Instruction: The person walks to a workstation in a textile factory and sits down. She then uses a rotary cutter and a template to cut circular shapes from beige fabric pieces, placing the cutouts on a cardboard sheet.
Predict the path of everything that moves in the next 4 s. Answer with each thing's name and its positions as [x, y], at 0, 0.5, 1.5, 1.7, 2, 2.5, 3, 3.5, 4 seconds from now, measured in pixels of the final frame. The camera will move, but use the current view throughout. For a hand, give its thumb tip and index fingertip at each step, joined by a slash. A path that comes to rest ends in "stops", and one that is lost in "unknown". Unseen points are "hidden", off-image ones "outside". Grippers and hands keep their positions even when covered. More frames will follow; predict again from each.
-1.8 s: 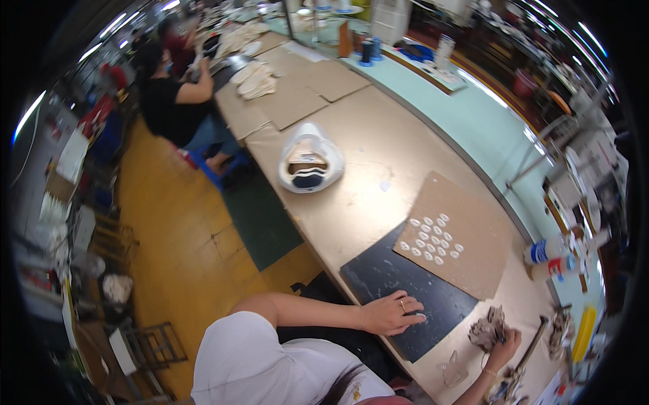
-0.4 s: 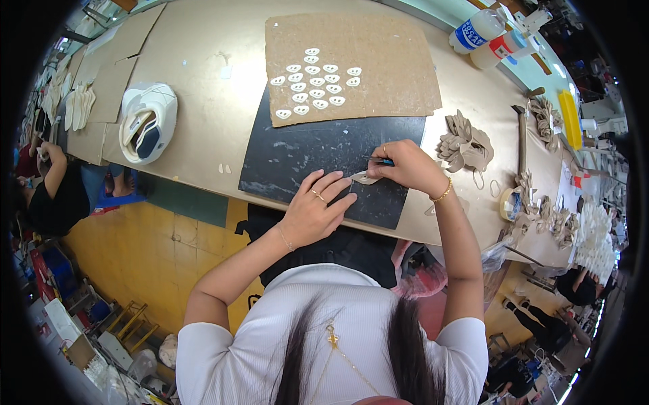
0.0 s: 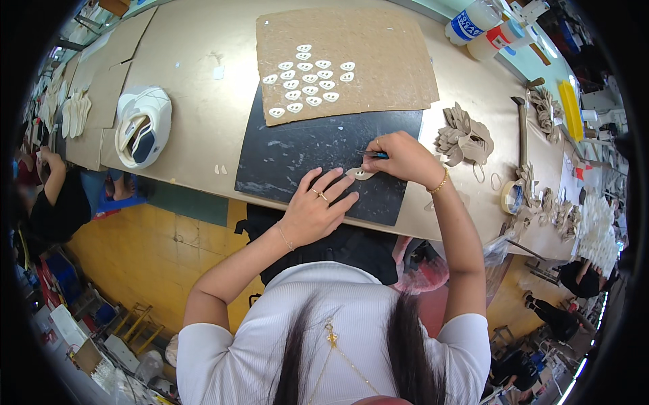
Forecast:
beige curved fabric strip: [360, 174] [361, 173] [385, 156] [394, 156] [391, 159] [391, 159] [388, 158] stops
small blue-handled thread snips: [375, 154] [373, 153] [397, 175] [402, 180] [380, 184] [379, 181] [379, 180] [378, 178] [379, 175]
left hand: [341, 212]/[353, 196] [341, 211]/[353, 195] [348, 208]/[360, 190] [346, 209]/[356, 194] [344, 209]/[354, 193] [345, 206]/[361, 186] [346, 204]/[359, 180] stops
right hand: [367, 167]/[368, 159] [367, 166]/[368, 159] [387, 147]/[389, 136] [390, 177]/[396, 172] [367, 180]/[379, 179] [370, 178]/[378, 177] [369, 176]/[377, 175] [369, 176]/[377, 176] [369, 175]/[379, 167]

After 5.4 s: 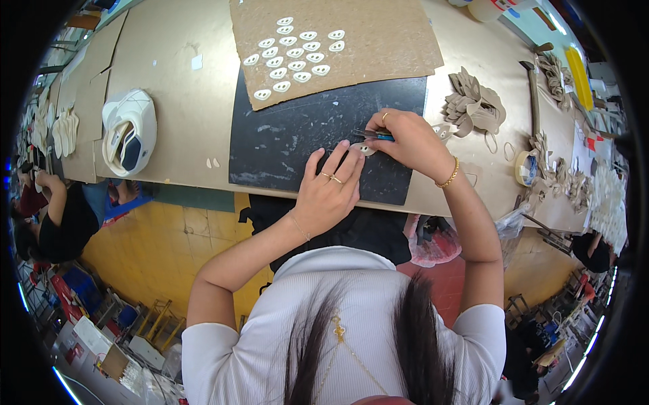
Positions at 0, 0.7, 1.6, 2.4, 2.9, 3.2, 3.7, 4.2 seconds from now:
beige curved fabric strip: [365, 150] [367, 149] [395, 131] stops
small blue-handled thread snips: [375, 135] [372, 129] [383, 185] [384, 173] [378, 183] [376, 183] [374, 178] [369, 182]
left hand: [352, 184]/[358, 158] [351, 181]/[360, 164] [350, 180]/[364, 156] [345, 174]/[359, 149] [342, 177]/[357, 153] [341, 179]/[354, 155] [337, 176]/[353, 154] [335, 168]/[354, 151]
right hand: [371, 143]/[373, 132] [375, 138]/[375, 121] [389, 184]/[381, 157] [391, 173]/[373, 149] [389, 181]/[368, 157] [389, 180]/[367, 157] [382, 176]/[366, 153] [378, 179]/[362, 155]

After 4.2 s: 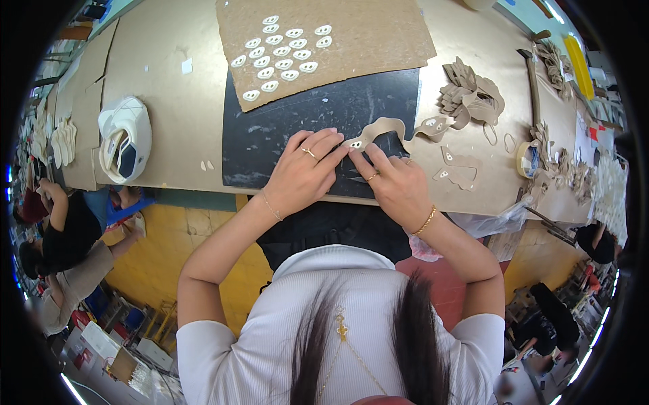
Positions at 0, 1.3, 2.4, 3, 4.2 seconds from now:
beige curved fabric strip: [389, 125] [389, 125] [388, 126] [388, 129] [436, 165]
small blue-handled thread snips: [363, 178] [358, 177] hidden [427, 159] [463, 186]
left hand: [328, 165]/[346, 147] [339, 149]/[338, 139] [336, 171]/[352, 145] [348, 175]/[354, 157] [327, 168]/[348, 153]
right hand: [373, 174]/[355, 150] [372, 175]/[353, 152] [384, 173]/[364, 152] [414, 156]/[417, 131] [447, 181]/[447, 168]

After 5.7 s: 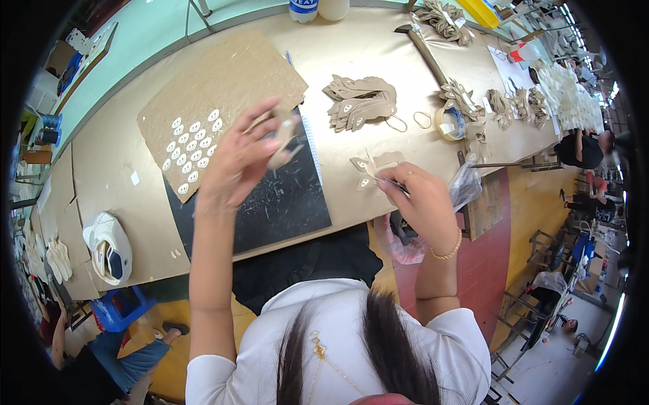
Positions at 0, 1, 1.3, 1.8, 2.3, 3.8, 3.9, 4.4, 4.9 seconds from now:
beige curved fabric strip: [284, 140] [294, 234] [264, 225] [270, 194] [285, 172] [270, 200] stops
small blue-handled thread snips: [393, 184] [323, 211] [287, 228] [299, 173] [317, 158] [261, 156] [258, 157] [232, 162] [203, 168]
left hand: [278, 145]/[277, 102] [300, 243]/[280, 207] [284, 243]/[265, 210] [236, 224]/[235, 223] [284, 225]/[268, 209] [224, 200]/[209, 189] [224, 200]/[209, 190] [220, 205]/[209, 195] [215, 208]/[205, 201]
right hand: [383, 186]/[382, 177] [307, 223]/[308, 211] [276, 237]/[275, 230] [278, 186]/[284, 183] [303, 162]/[307, 152] [266, 160]/[247, 148] [262, 162]/[242, 152] [234, 171]/[227, 157] [208, 171]/[201, 164]

